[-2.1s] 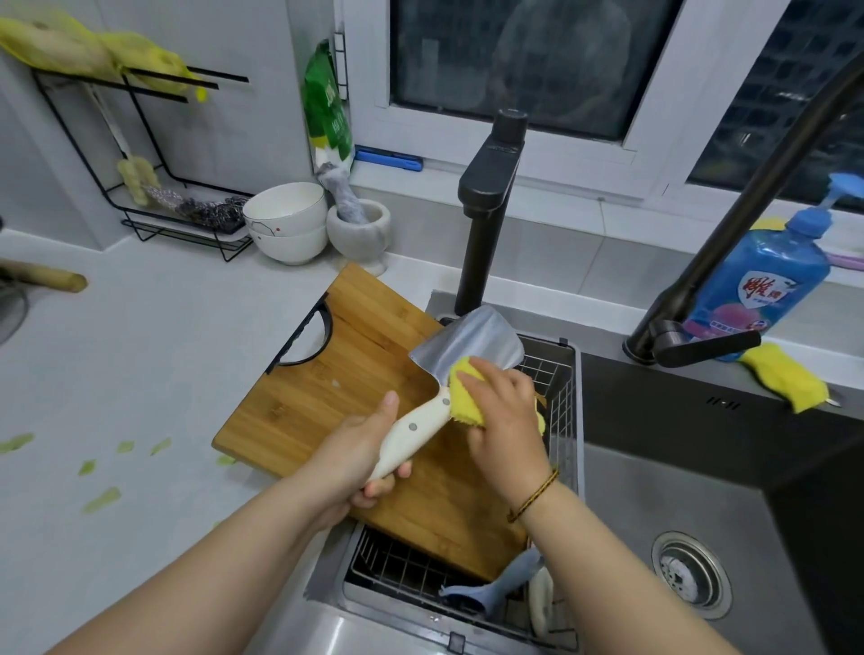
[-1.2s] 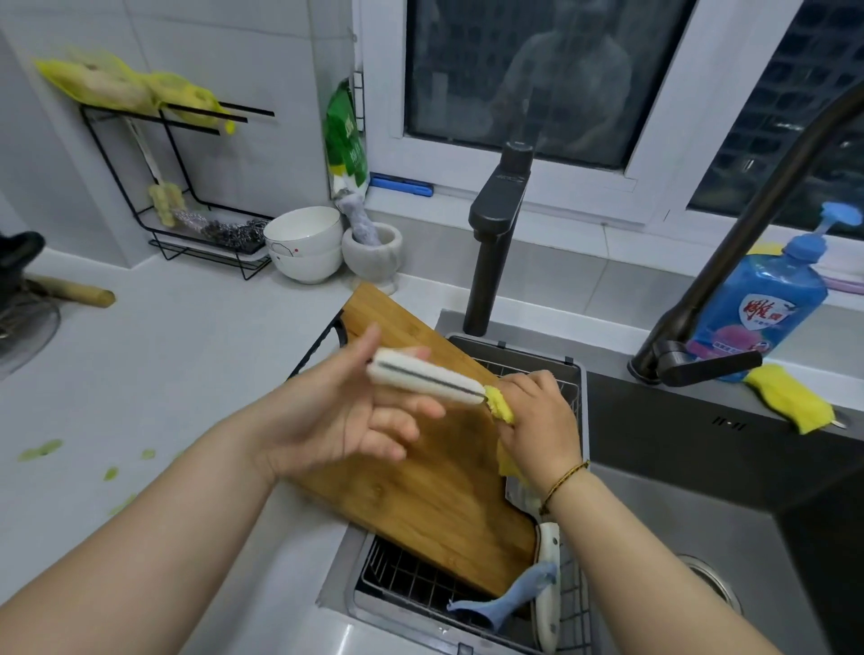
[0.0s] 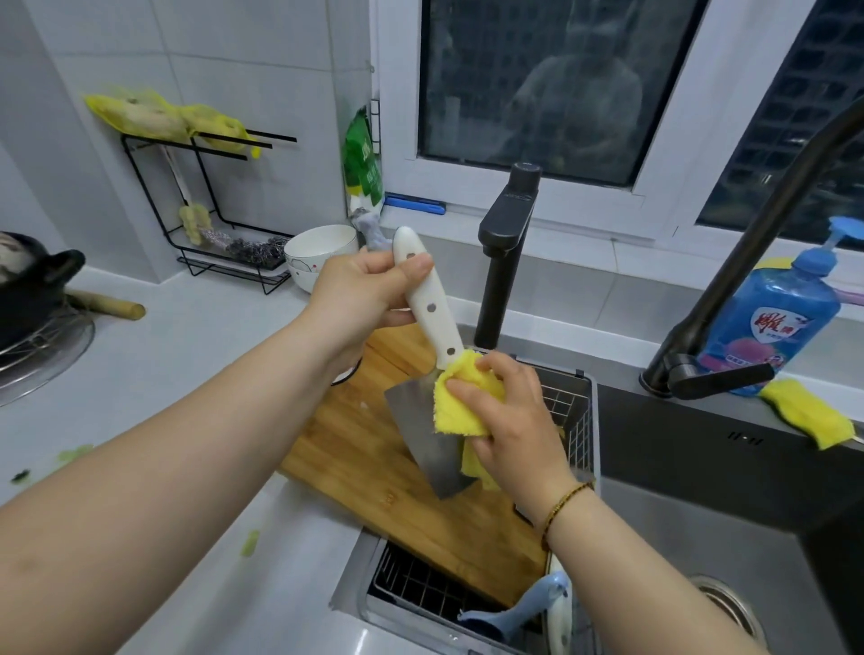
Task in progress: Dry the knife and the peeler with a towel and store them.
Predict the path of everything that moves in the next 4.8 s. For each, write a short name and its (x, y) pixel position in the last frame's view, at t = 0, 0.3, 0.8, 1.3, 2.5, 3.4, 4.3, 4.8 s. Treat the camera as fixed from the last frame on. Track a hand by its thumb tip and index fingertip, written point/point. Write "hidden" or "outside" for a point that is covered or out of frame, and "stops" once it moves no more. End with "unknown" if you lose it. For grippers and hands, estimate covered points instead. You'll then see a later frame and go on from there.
small white-handled cleaver: (444, 362) (438, 343) (450, 355) (445, 365) outside hidden hidden hidden
yellow towel: (468, 409) (461, 358) (511, 430) (480, 449) outside outside outside outside
left hand: (425, 256)/(435, 264) (428, 247)/(439, 256) (402, 239)/(418, 250) (416, 248)/(439, 253) outside unknown
right hand: (461, 419)/(449, 372) (455, 348)/(447, 309) (512, 378)/(507, 350) (428, 390)/(431, 362) outside outside outside outside

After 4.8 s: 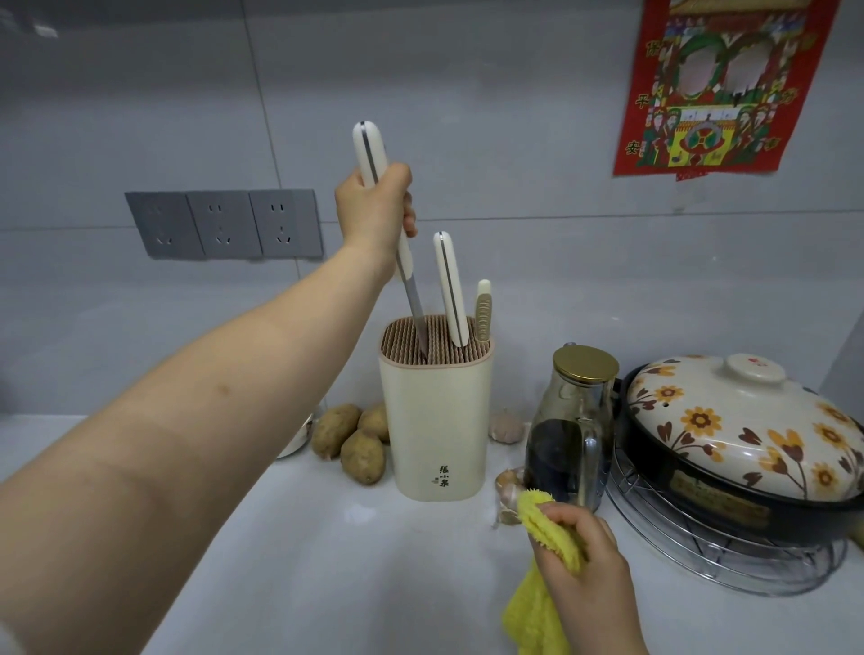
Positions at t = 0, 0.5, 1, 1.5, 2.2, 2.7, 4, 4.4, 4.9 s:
small white-handled cleaver: (405, 270) (407, 271) (408, 267) (396, 267) (410, 301) (414, 330) hidden hidden hidden
yellow towel: (540, 578) (527, 579) (521, 584) (528, 577) (541, 584) (555, 585) hidden hidden hidden
left hand: (400, 182)/(395, 187) (407, 186)/(405, 191) (413, 177)/(410, 184) (394, 182)/(388, 187) (419, 233)/(418, 240) (429, 267)/(429, 275) unknown
right hand: (522, 540)/(529, 510) (508, 545)/(513, 511) (502, 555)/(505, 521) (510, 549)/(514, 520) (518, 556)/(525, 531) (536, 547)/(543, 521) unknown

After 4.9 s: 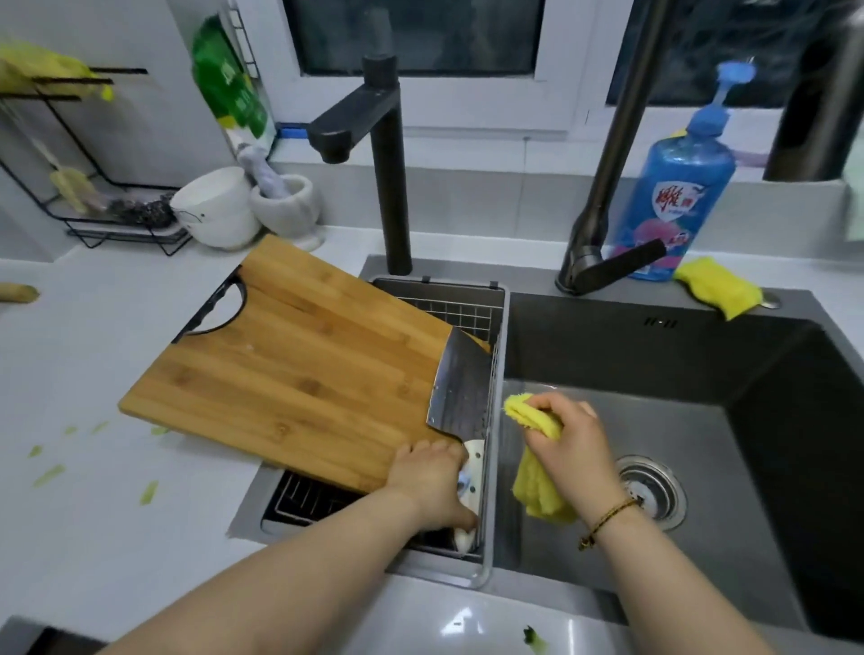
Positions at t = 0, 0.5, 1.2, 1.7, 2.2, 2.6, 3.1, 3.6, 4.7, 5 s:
large white-handled cleaver: (467, 425) (464, 419) (432, 398) (428, 392) (395, 396) (437, 408) (444, 420) (449, 426) (457, 422) (457, 424)
yellow towel: (537, 462) (522, 467) (505, 469) (484, 454) (532, 434) (460, 396) (472, 389) (482, 390) (497, 408) (493, 405)
light blue peeler: (463, 482) (426, 476) (353, 463) (435, 520) stops
left hand: (473, 512)/(463, 458) (473, 515)/(477, 427) (405, 456)/(419, 404) (420, 425)/(403, 417) (376, 438)/(349, 429) (413, 445)/(388, 435) (413, 445)/(406, 421) (418, 449)/(408, 426) (409, 436)/(406, 407) (413, 437)/(412, 410)
right hand: (525, 419)/(515, 403) (511, 426)/(506, 405) (490, 429)/(484, 409) (477, 465)/(458, 434) (528, 397)/(533, 368) (456, 385)/(455, 352) (448, 374)/(444, 352) (468, 388)/(458, 364) (444, 393)/(430, 371) (443, 379)/(436, 356)

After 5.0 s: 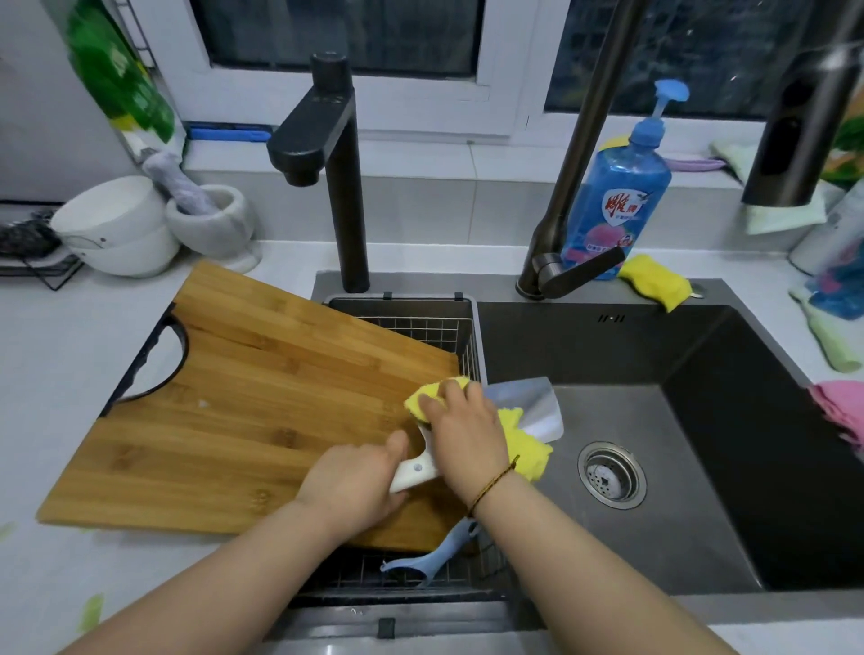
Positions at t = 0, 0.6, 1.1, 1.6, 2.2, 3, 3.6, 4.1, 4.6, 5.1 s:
large white-handled cleaver: (443, 446) (453, 442) (452, 433) (448, 384) (444, 420) (446, 426) (441, 431) (439, 436) (448, 431) (444, 422)
yellow towel: (489, 427) (497, 437) (560, 451) (559, 393) (476, 404) (484, 464) (446, 421) (442, 432) (501, 461) (533, 394)
left hand: (411, 474)/(404, 444) (418, 470)/(406, 438) (411, 509)/(400, 465) (405, 396)/(414, 418) (405, 429)/(413, 443) (412, 434)/(419, 450) (398, 420)/(414, 464) (390, 412)/(418, 461) (406, 434)/(413, 456) (415, 438)/(415, 448)
right hand: (435, 407)/(421, 382) (455, 455)/(437, 449) (574, 400)/(562, 373) (566, 335)/(562, 323) (466, 384)/(448, 368) (497, 485)/(465, 492) (445, 429)/(415, 403) (450, 459)/(425, 458) (489, 415)/(463, 398) (534, 368)/(513, 341)

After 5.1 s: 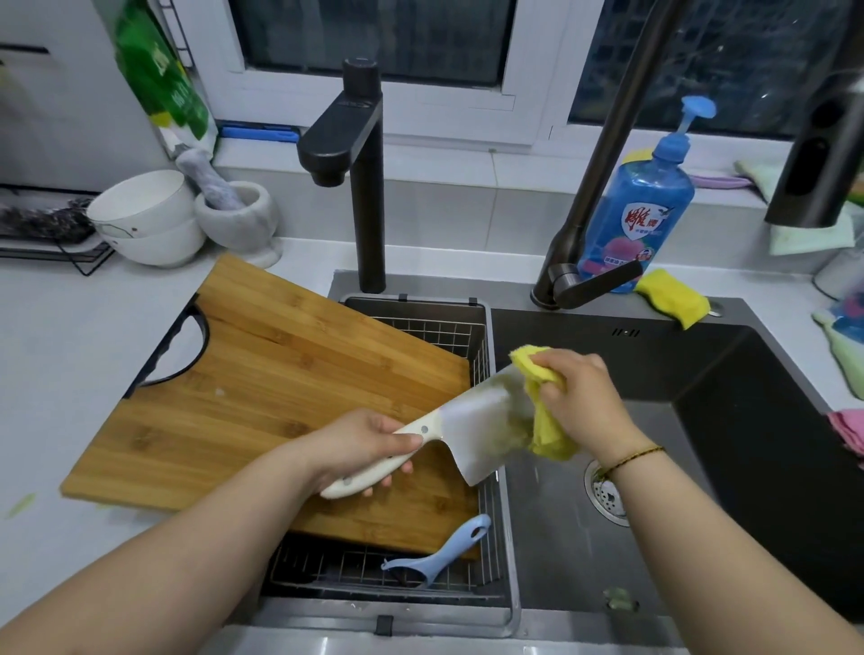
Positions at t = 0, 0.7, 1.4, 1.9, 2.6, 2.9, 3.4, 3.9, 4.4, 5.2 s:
large white-handled cleaver: (452, 425) (349, 405) hidden hidden hidden hidden hidden hidden hidden hidden
yellow towel: (543, 402) (417, 412) outside hidden hidden hidden hidden outside outside hidden
left hand: (422, 439)/(422, 449) (333, 404)/(332, 362) unknown
right hand: (545, 377)/(524, 349) (337, 416)/(338, 361) outside unknown

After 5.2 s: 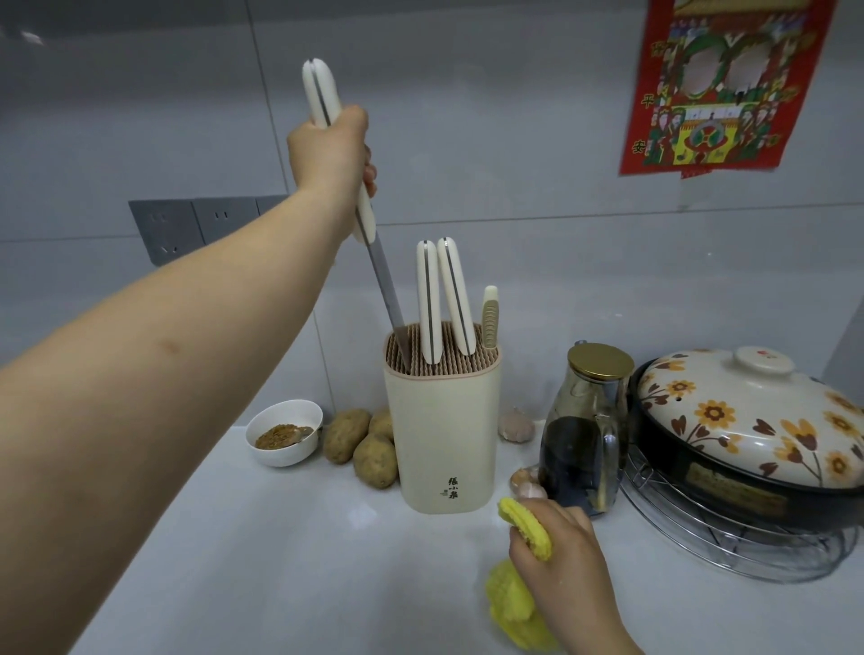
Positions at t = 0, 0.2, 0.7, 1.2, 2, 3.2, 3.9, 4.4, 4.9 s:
large white-handled cleaver: (369, 240) (365, 238) (395, 255) (398, 319) (397, 316) hidden hidden hidden hidden
yellow towel: (518, 578) (513, 581) (506, 578) (534, 579) (567, 606) hidden hidden hidden hidden
left hand: (356, 132)/(353, 137) (348, 136)/(347, 140) (400, 151)/(395, 157) (410, 266)/(407, 290) (402, 287)/(373, 281) unknown
right hand: (506, 530)/(504, 485) (501, 535)/(497, 496) (500, 537)/(492, 498) (529, 542)/(526, 490) (556, 547)/(540, 516) unknown

